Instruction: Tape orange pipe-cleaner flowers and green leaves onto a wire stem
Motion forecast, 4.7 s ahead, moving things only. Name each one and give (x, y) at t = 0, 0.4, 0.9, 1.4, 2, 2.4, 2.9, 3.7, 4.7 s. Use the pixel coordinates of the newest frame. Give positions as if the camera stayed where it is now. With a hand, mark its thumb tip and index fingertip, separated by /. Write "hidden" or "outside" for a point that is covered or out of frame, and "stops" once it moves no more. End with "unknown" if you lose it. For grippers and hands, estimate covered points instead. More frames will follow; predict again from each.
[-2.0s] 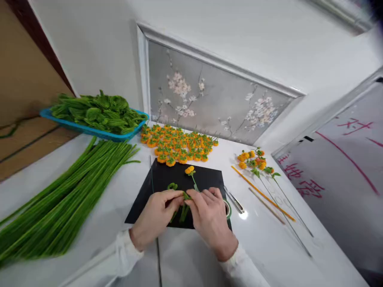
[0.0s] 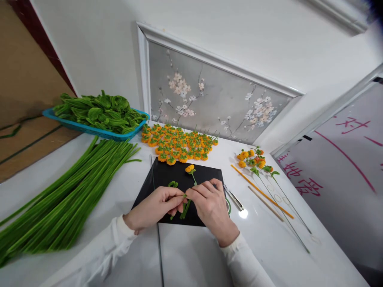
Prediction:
left hand: (188, 197)/(183, 211) (185, 195)/(186, 208) (179, 195)/(184, 207) (186, 201)/(186, 218) (180, 198)/(188, 201) (180, 196)/(189, 198) (184, 200)/(190, 205) (181, 197)/(192, 193) (182, 199)/(190, 204)
right hand: (192, 192)/(186, 194) (195, 192)/(187, 195) (196, 194)/(187, 194) (193, 192)/(193, 199) (189, 202)/(189, 211) (194, 195)/(189, 201) (196, 193)/(192, 198) (193, 201)/(191, 207) (198, 194)/(189, 194)

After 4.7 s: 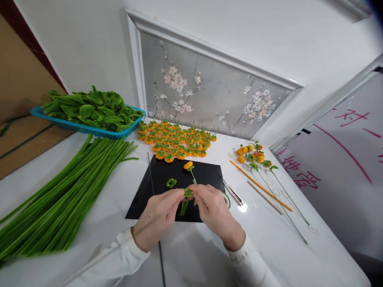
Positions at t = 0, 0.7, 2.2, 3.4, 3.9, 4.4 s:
left hand: (180, 196)/(189, 201) (180, 194)/(187, 186) (184, 195)/(190, 201) (185, 197)/(190, 198) (187, 192)/(188, 193) (186, 191)/(187, 195)
right hand: (197, 191)/(187, 192) (188, 196)/(187, 201) (192, 189)/(195, 204) (190, 192)/(186, 191) (191, 193)/(186, 194) (193, 192)/(188, 194)

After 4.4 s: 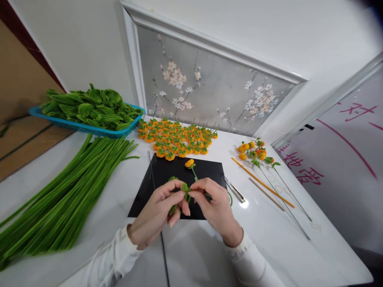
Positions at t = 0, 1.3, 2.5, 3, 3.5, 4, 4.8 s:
green pipe-cleaner leaf: (184, 191) (187, 198) (187, 192) (188, 193) (184, 190) (187, 191) (189, 198)
left hand: (187, 189)/(188, 193) (190, 197)/(186, 204) (189, 191)/(189, 202) (188, 195)/(188, 203) (187, 189)/(186, 199) (191, 192)/(194, 198) (192, 194)/(194, 190)
right hand: (194, 190)/(190, 192) (188, 204)/(186, 196) (190, 196)/(187, 189) (191, 195)/(186, 193) (193, 192)/(193, 192) (192, 190)/(189, 191) (198, 188)/(194, 193)

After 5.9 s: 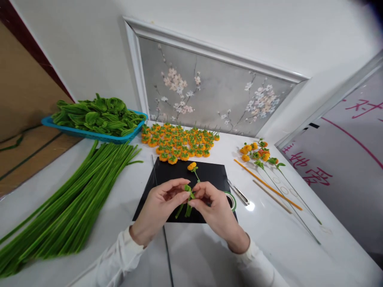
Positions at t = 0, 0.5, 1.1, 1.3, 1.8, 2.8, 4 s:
green pipe-cleaner leaf: (189, 192) (188, 194) (189, 194) (188, 192) (188, 195) (190, 201) (190, 195)
left hand: (188, 192)/(190, 183) (188, 193)/(188, 186) (188, 194)/(189, 191) (188, 193)/(188, 183) (191, 196)/(192, 197) (188, 194)/(192, 190) (188, 192)/(191, 189)
right hand: (191, 200)/(193, 194) (187, 203)/(190, 201) (186, 205)/(187, 199) (191, 199)/(192, 190) (192, 197)/(190, 203) (192, 196)/(190, 209) (194, 196)/(190, 201)

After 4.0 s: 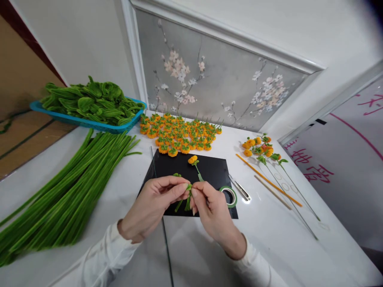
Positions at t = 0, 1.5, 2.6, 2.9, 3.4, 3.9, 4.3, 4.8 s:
green pipe-cleaner leaf: (190, 190) (193, 196) (195, 198) (195, 198) (195, 197) stops
left hand: (188, 186)/(192, 183) (196, 198)/(198, 203) (199, 200)/(201, 204) (199, 198)/(200, 204) (197, 197)/(198, 204) (198, 198)/(200, 203) (196, 197)/(198, 201) (195, 197)/(198, 201)
right hand: (194, 191)/(190, 195) (197, 194)/(193, 193) (200, 194)/(194, 195) (200, 195)/(194, 196) (200, 193)/(193, 196) (203, 190)/(195, 195) (204, 189)/(201, 198) (202, 191)/(200, 198)

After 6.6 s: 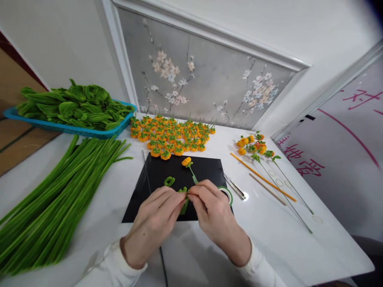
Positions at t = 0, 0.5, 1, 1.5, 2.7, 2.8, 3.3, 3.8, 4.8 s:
green pipe-cleaner leaf: (186, 197) (188, 196) (190, 199) (185, 200) (190, 199) (189, 198) (184, 189) (178, 186) (194, 200)
left hand: (182, 200)/(191, 200) (183, 202)/(191, 203) (186, 203)/(193, 213) (189, 199)/(185, 197) (194, 206)/(193, 199) (192, 204)/(192, 201) (183, 189)/(188, 182) (180, 186)/(183, 177) (173, 204)/(175, 209)
right hand: (194, 194)/(186, 196) (192, 200)/(190, 208) (196, 204)/(196, 212) (197, 194)/(187, 189) (195, 195)/(195, 199) (194, 196)/(195, 200) (203, 181)/(196, 183) (175, 203)/(176, 214) (197, 211)/(204, 222)

